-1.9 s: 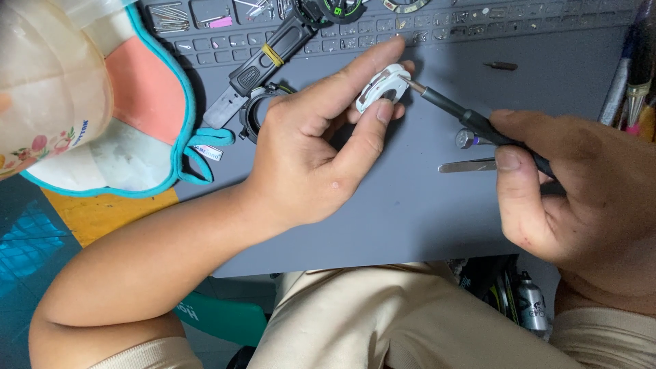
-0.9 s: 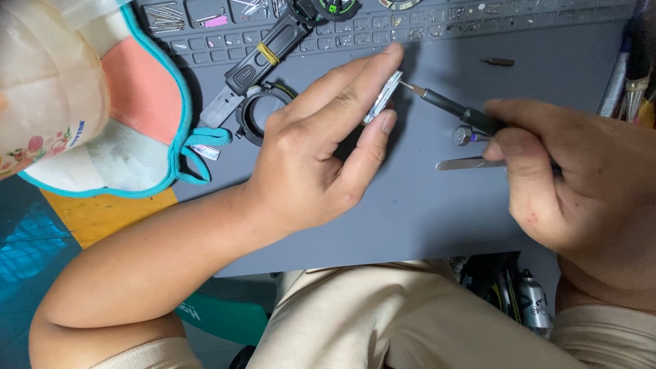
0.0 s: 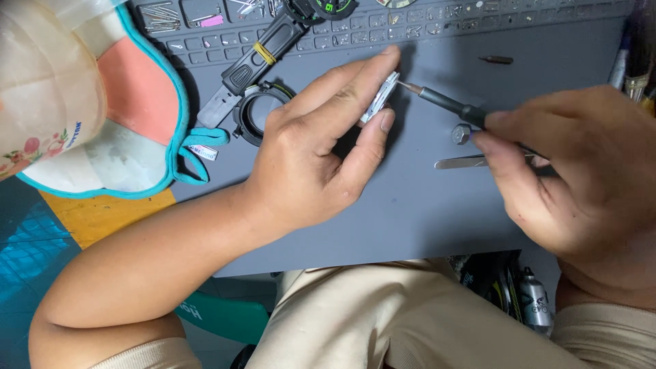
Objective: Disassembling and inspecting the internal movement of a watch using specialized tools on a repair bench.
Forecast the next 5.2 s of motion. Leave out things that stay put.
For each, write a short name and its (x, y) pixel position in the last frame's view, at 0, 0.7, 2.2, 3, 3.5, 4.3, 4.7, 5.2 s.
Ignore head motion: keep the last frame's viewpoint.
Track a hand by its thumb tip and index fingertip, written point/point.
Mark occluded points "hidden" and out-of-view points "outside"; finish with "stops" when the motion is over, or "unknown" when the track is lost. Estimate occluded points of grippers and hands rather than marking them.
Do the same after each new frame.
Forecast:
white round watch movement: (380, 97) (382, 98) (372, 91) (397, 86) (397, 87) (395, 88) (386, 85) (391, 88)
dark grey precision screwdriver: (476, 117) (478, 118) (463, 142) (485, 122) (487, 122) (484, 118) stops
left hand: (383, 113)/(389, 56) (384, 113)/(389, 56) (373, 100)/(382, 66) (382, 115)/(395, 57) (385, 117)/(397, 60) (387, 115)/(398, 59) (370, 110)/(392, 37) (375, 114)/(397, 44)
right hand: (488, 120)/(494, 116) (499, 126)/(501, 101) (472, 153)/(464, 154) (497, 137)/(512, 126) (486, 134)/(514, 120) (502, 132)/(509, 112) (503, 122)/(518, 112) (501, 128)/(513, 112)

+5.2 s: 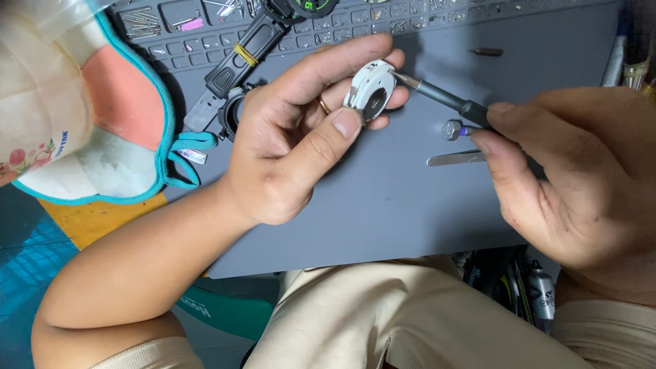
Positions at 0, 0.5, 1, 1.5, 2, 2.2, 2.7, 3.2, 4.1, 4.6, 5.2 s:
right hand: (489, 126)/(501, 110) (496, 130)/(502, 104) (493, 110)/(493, 117) (482, 119)/(507, 86) (493, 105)/(500, 92) (483, 113)/(511, 87) (498, 117)/(506, 81) (482, 105)/(501, 88) (477, 108)/(513, 87) (495, 106)/(505, 77) (480, 101)/(502, 87)

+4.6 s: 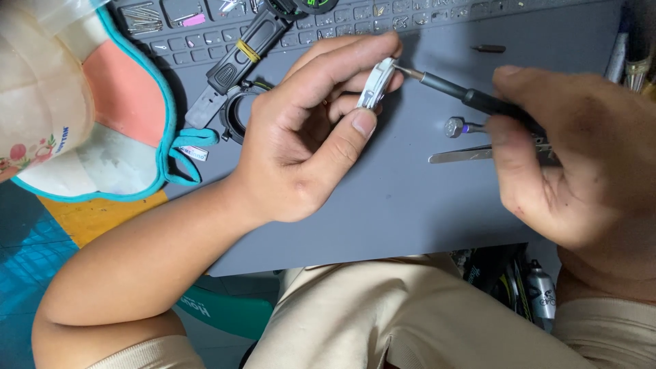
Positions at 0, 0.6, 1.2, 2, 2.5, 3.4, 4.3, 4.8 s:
white round watch movement: (376, 84) (378, 84) (375, 84) (376, 82) (376, 83) (374, 83) (374, 82) (362, 95)
dark grey precision screwdriver: (482, 103) (482, 101) (479, 100) (478, 100) (478, 100) (475, 99) (475, 100) (494, 61)
left hand: (365, 113)/(384, 45) (367, 112)/(385, 43) (365, 113)/(384, 46) (364, 111)/(379, 42) (364, 111)/(379, 42) (364, 112)/(379, 43) (364, 111)/(378, 41) (353, 108)/(382, 62)
right hand: (496, 105)/(507, 76) (482, 100)/(504, 86) (481, 101)/(502, 92) (490, 101)/(499, 93) (488, 98)/(497, 99) (485, 98)/(494, 98) (482, 105)/(497, 93) (499, 70)/(505, 50)

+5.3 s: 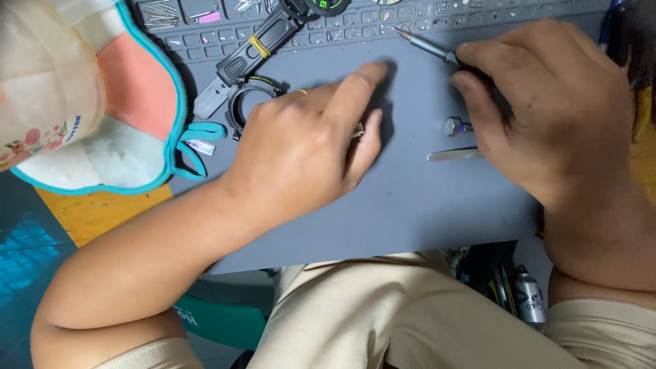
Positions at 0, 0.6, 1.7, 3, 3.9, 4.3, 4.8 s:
white round watch movement: (358, 131) (371, 116) (376, 75) (375, 92) stops
dark grey precision screwdriver: (463, 65) (462, 71) (480, 102) (456, 121) (454, 129) stops
left hand: (378, 115)/(382, 68) (379, 111)/(386, 24) (389, 93)/(411, 45) (384, 100)/(395, 42) (383, 99)/(387, 37) stops
right hand: (460, 64)/(466, 54) (460, 70)/(462, 63) (493, 108)/(498, 91) (472, 139)/(475, 110) (475, 129)/(456, 114) (474, 123)/(453, 117) (447, 136)/(466, 109)

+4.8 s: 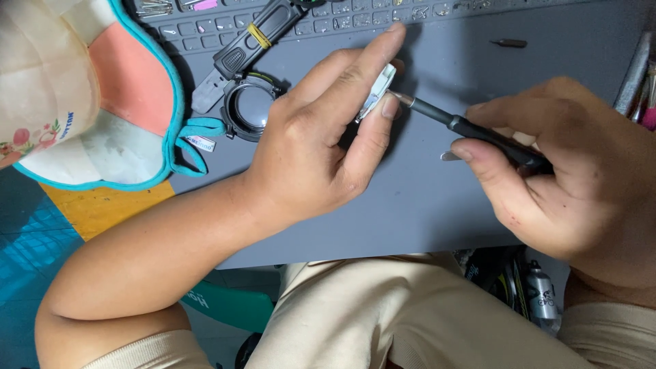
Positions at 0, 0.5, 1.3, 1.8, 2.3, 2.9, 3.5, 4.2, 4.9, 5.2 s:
white round watch movement: (376, 92) (381, 98) (385, 95) (369, 78) (397, 107) stops
dark grey precision screwdriver: (472, 130) (473, 129) (473, 124) (489, 120) (562, 110) (545, 126) (531, 137) (536, 130) (536, 130) (529, 136)
left hand: (388, 100)/(393, 34) (393, 106)/(397, 41) (389, 113)/(407, 45) (350, 73)/(398, 42) (396, 134)/(425, 64) (389, 131)/(392, 67) (385, 126)/(390, 76) (390, 124)/(396, 81) stops
right hand: (459, 140)/(481, 111) (468, 134)/(480, 122) (477, 137)/(486, 107) (498, 134)/(501, 101) (549, 86)/(521, 99) (516, 132)/(514, 97) (482, 151)/(493, 109) (485, 119)/(505, 59) (468, 129)/(465, 103) (460, 135)/(491, 96)

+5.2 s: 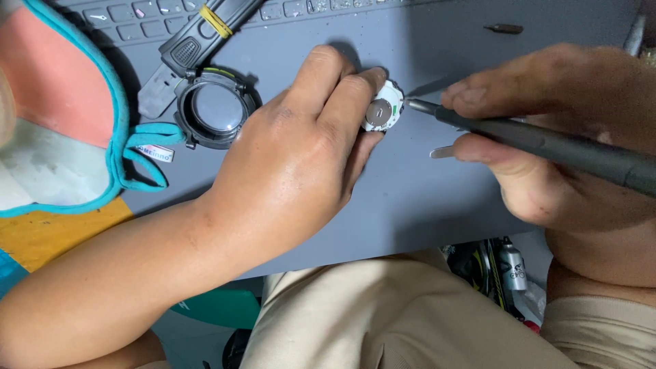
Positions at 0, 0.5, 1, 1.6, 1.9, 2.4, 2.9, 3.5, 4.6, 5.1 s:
dark grey precision screwdriver: (533, 140) (540, 121) (541, 130) (535, 123) (537, 101) (536, 109) (537, 107) (535, 101) (522, 159) (533, 131)
left hand: (372, 126)/(377, 77) (371, 129)/(375, 76) (372, 126)/(377, 77) (369, 129)/(375, 78) (370, 130)/(375, 78) (370, 128)/(375, 79) (362, 134)/(386, 78) (361, 133)/(387, 79) (360, 132)/(383, 79) (373, 131)/(387, 94)
right hand: (454, 140)/(488, 94) (487, 123)/(518, 47) (490, 135)/(554, 25) (461, 134)/(493, 69) (477, 136)/(524, 42) (493, 118)/(598, 4) (509, 117)/(613, 0) (498, 109)/(510, 56) (463, 150)/(492, 119) (479, 132)/(481, 93)

